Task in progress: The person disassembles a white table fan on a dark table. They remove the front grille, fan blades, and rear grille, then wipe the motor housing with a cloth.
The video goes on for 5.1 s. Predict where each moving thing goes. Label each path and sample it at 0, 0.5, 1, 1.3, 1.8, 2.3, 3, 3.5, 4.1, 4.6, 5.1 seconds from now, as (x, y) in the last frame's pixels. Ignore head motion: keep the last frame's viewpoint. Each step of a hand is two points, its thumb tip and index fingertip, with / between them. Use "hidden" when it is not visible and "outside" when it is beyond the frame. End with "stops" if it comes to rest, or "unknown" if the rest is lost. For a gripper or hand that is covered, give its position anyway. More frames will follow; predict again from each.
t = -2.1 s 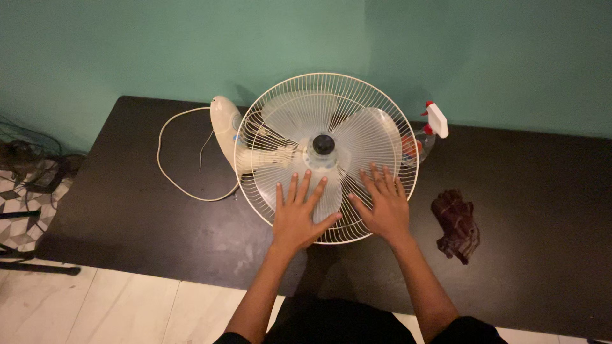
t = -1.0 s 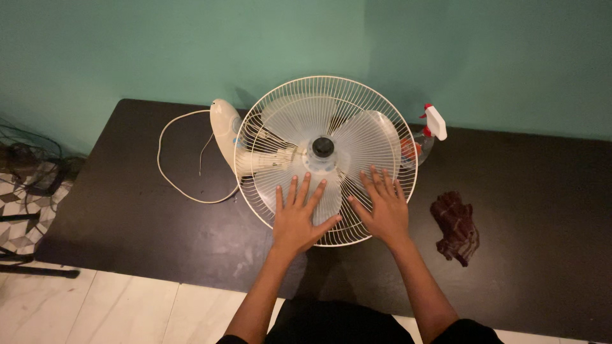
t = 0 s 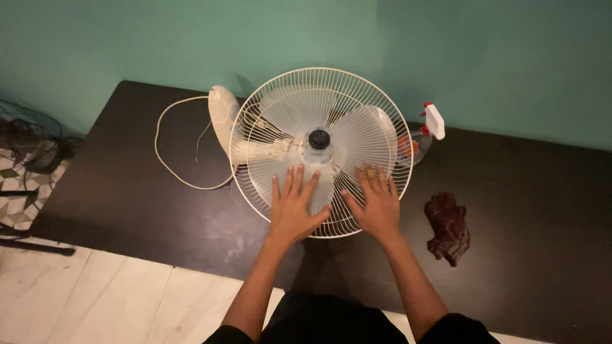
left hand: (328, 208)/(316, 170) (335, 206)/(314, 172) (336, 203)/(315, 173) (337, 203)/(316, 171) (323, 202)/(312, 176) (309, 178)/(300, 143) (319, 171)/(304, 134) stops
right hand: (344, 193)/(359, 167) (345, 192)/(358, 168) (347, 195)/(358, 169) (347, 194)/(358, 168) (343, 190)/(356, 171) (327, 157)/(336, 143) (312, 150)/(327, 133) (315, 149)/(325, 131) (318, 151)/(320, 128) (319, 152)/(327, 129) (316, 148)/(323, 132)

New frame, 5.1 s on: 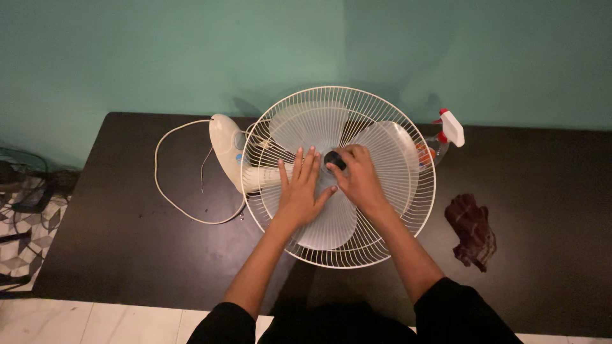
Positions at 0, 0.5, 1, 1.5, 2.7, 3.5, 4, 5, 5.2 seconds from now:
right hand: (330, 167)/(335, 151) (331, 170)/(333, 147) (330, 170)/(333, 151) (328, 170)/(336, 152) (326, 179)/(335, 149) (325, 179)/(345, 150) (325, 177)/(347, 155) (325, 179)/(344, 154) (325, 179)/(342, 153)

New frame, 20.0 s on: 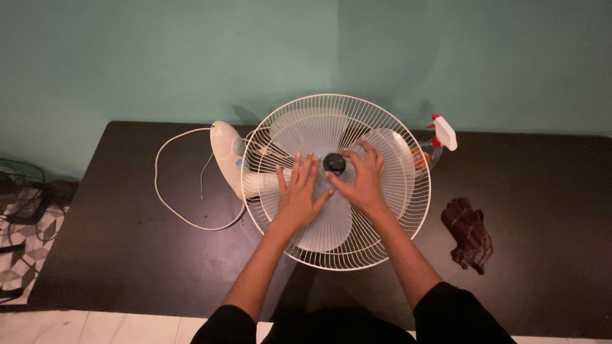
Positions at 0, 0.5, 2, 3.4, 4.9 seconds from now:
black round blade cap: (334, 163) (339, 162) (406, 201) (466, 195) hidden
clear spray bottle with white and red trigger: (432, 146) (432, 146) (432, 146) (432, 146) (479, 139)
left hand: (332, 191)/(314, 158) (331, 191)/(315, 157) (411, 235)/(394, 187) (465, 211)/(458, 185) (462, 190)/(466, 159)
right hand: (328, 176)/(340, 155) (332, 174)/(345, 155) (424, 201)/(409, 196) (477, 191)/(478, 193) (477, 159)/(480, 148)

